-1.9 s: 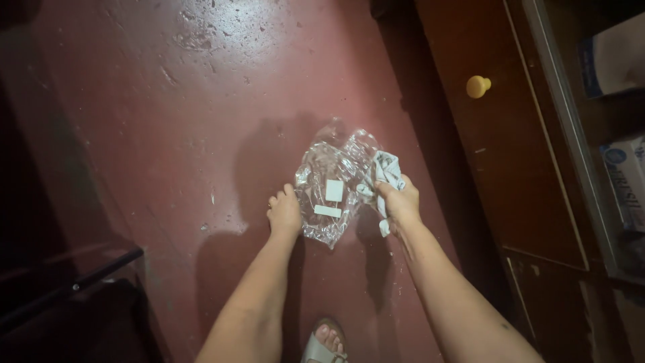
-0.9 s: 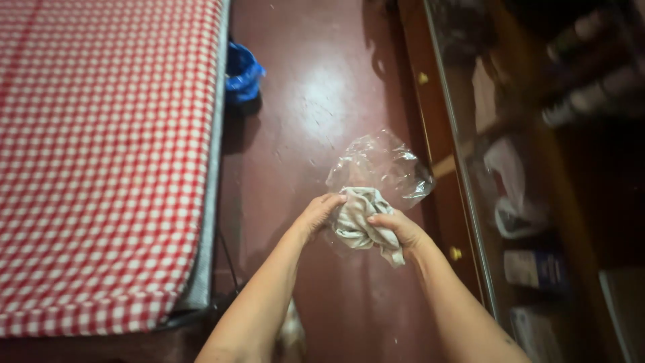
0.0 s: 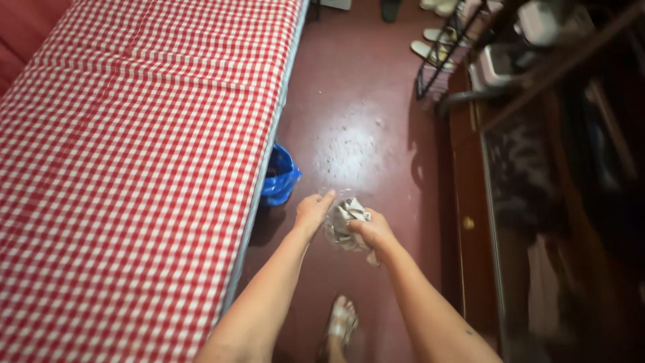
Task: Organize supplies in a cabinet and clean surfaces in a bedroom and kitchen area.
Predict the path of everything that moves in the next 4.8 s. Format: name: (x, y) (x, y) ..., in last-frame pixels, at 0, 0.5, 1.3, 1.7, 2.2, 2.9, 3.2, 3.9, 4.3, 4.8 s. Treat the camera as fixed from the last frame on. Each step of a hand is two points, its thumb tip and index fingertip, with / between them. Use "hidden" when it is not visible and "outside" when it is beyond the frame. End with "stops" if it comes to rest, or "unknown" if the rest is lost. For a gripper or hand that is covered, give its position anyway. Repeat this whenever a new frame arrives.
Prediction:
clear plastic bag: (341, 218) (280, 164) (272, 175) (272, 175) (272, 175) hidden hidden hidden hidden hidden
white cleaning rag: (353, 220) (341, 197) (331, 194) (354, 179) (430, 142) outside outside outside outside outside
left hand: (333, 194)/(327, 209) (284, 169)/(279, 167) (294, 193)/(272, 181) (317, 166)/(312, 173) (408, 120)/(397, 121) outside outside outside unknown
right hand: (352, 226)/(352, 215) (341, 193)/(341, 188) (328, 190)/(329, 186) (351, 171)/(352, 164) (430, 119)/(432, 119) outside unknown

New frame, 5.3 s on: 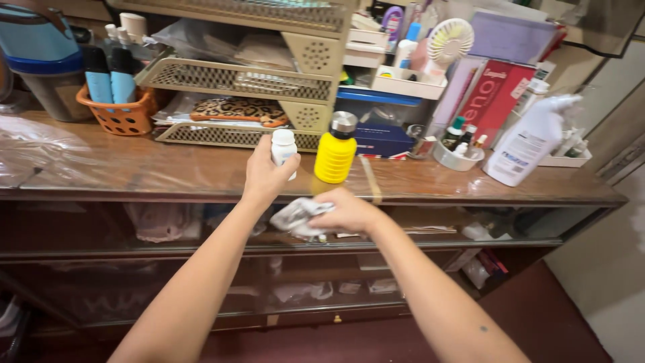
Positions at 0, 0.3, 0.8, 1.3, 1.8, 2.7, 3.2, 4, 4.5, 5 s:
white cleaning rag: (300, 216) (385, 186) (402, 189) (412, 195) stops
small white pill bottle: (284, 150) (382, 147) (453, 131) (466, 125) (463, 141) (463, 141) (462, 140) (476, 105) (438, 101) (440, 100)
left hand: (297, 156)/(283, 147) (400, 159)/(384, 133) (462, 138)/(456, 117) (473, 130)/(467, 110) (461, 148)/(471, 131) (464, 143)/(461, 134) (459, 139)/(457, 132) (480, 107)/(473, 96) (406, 79)/(403, 72) (400, 81)/(389, 63)
right hand: (314, 227)/(310, 217) (403, 199)/(397, 190) (422, 188)/(414, 170) (482, 159)/(485, 151) (476, 154)/(484, 151) (463, 155)/(500, 136) (466, 156)/(492, 135) (472, 121)/(498, 94) (433, 102)/(444, 94) (435, 100)/(445, 91)

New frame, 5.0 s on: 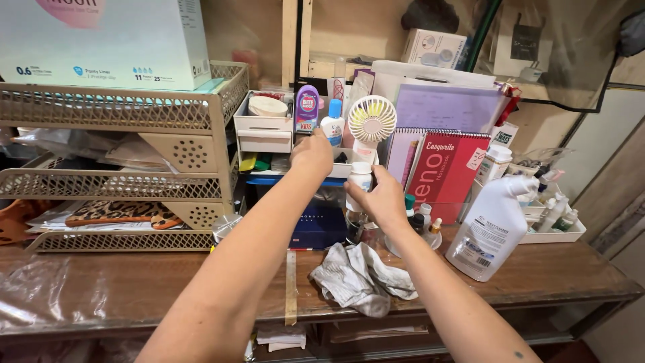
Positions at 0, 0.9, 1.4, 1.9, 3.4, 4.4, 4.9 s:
white cleaning rag: (358, 277) (358, 277) (358, 277) (358, 277) (358, 277) (358, 277) (377, 292)
small white pill bottle: (359, 183) (418, 186) (438, 210) (407, 189) (304, 143) (310, 147) (310, 147)
left hand: (324, 156)/(311, 137) (372, 175)/(372, 169) (395, 223)/(398, 224) (367, 183)/(367, 180) (301, 184)/(304, 177) (354, 238)/(346, 235) (412, 258)/(394, 257)
right hand: (346, 186)/(362, 172) (403, 186)/(419, 181) (429, 207)/(441, 201) (396, 191)/(408, 179) (302, 149)/(320, 140) (353, 289)/(362, 259) (397, 322)/(387, 300)

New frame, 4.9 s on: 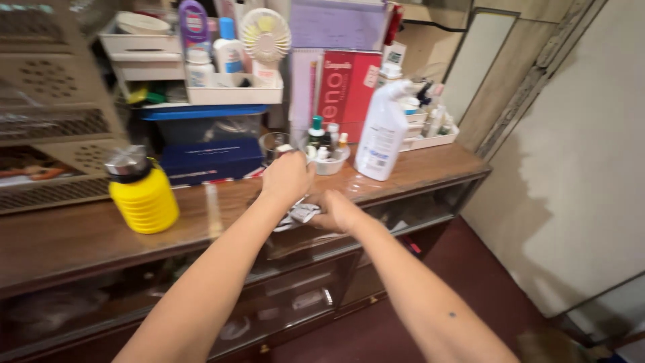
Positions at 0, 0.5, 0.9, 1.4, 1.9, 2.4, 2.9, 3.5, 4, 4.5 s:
white cleaning rag: (300, 213) (423, 184) (391, 174) (429, 165) (395, 169) (336, 185) (234, 226) (212, 225) (191, 228) (38, 312)
white angled-neck cleaner bottle: (383, 131) (381, 123) (378, 120) (377, 126) (378, 129) (329, 167) (154, 244) (98, 234) (75, 246) outside
yellow water bottle: (143, 194) (143, 194) (143, 194) (143, 194) (143, 194) (143, 194) (143, 194) (154, 196) (132, 201) outside
left hand: (314, 165)/(300, 168) (414, 165)/(365, 129) (407, 149)/(360, 117) (408, 150)/(370, 117) (416, 144)/(382, 121) (372, 182)/(332, 154) (210, 253)/(160, 230) (109, 254)/(111, 217) (88, 265)/(92, 227) outside
right hand: (307, 220)/(297, 205) (443, 194)/(438, 188) (409, 179)/(408, 170) (445, 167)/(446, 167) (420, 182)/(420, 165) (381, 197)/(368, 185) (249, 222)/(241, 221) (181, 226)/(170, 178) (150, 231)/(135, 191) outside

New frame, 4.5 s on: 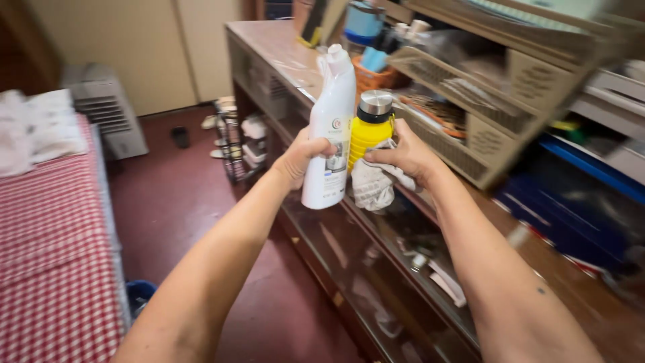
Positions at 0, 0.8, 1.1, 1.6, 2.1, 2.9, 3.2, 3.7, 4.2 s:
white cleaning rag: (375, 182) (105, 118) (30, 105) (59, 64) (107, 29) (196, 1) (251, 5) (297, 13) (323, 1)
white angled-neck cleaner bottle: (330, 131) (21, 71) outside outside outside outside outside outside outside
yellow water bottle: (371, 129) (83, 70) (7, 62) (41, 29) outside outside outside outside outside
left hand: (331, 149)/(347, 131) (18, 87)/(49, 71) outside outside/(19, 30) outside outside outside outside outside
right hand: (367, 159)/(379, 125) (82, 94)/(98, 69) (5, 85)/(28, 63) (39, 46)/(57, 31) (96, 14)/(112, 4) outside outside outside outside

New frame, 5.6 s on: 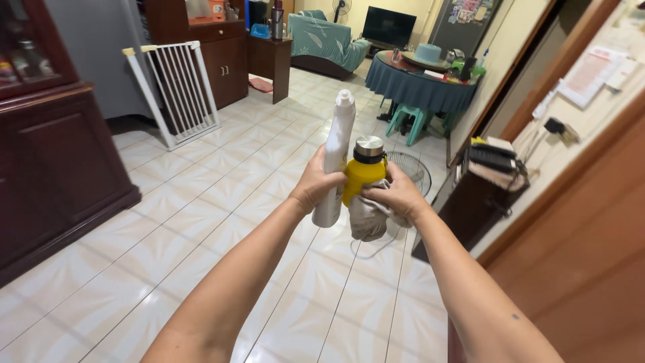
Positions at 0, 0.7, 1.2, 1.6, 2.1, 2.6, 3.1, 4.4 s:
white cleaning rag: (370, 215) (358, 180) (371, 164) (385, 160) (422, 167) (482, 207) (530, 241) (604, 351)
white angled-neck cleaner bottle: (335, 159) (325, 128) (342, 114) (360, 111) (409, 116) (485, 152) (543, 182) outside
yellow water bottle: (365, 172) (352, 142) (366, 129) (384, 126) (430, 136) (506, 176) (565, 211) outside
left hand: (345, 177)/(340, 145) (332, 143)/(331, 117) (347, 127)/(349, 104) (364, 123)/(366, 101) (410, 129)/(420, 110) (483, 166)/(499, 148) (532, 194)/(557, 183) (636, 286)/outside
right hand: (364, 192)/(373, 167) (352, 160)/(358, 137) (365, 145)/(372, 126) (382, 142)/(390, 124) (422, 150)/(437, 136) (488, 187)/(519, 180) (540, 217)/(582, 215) (644, 329)/outside

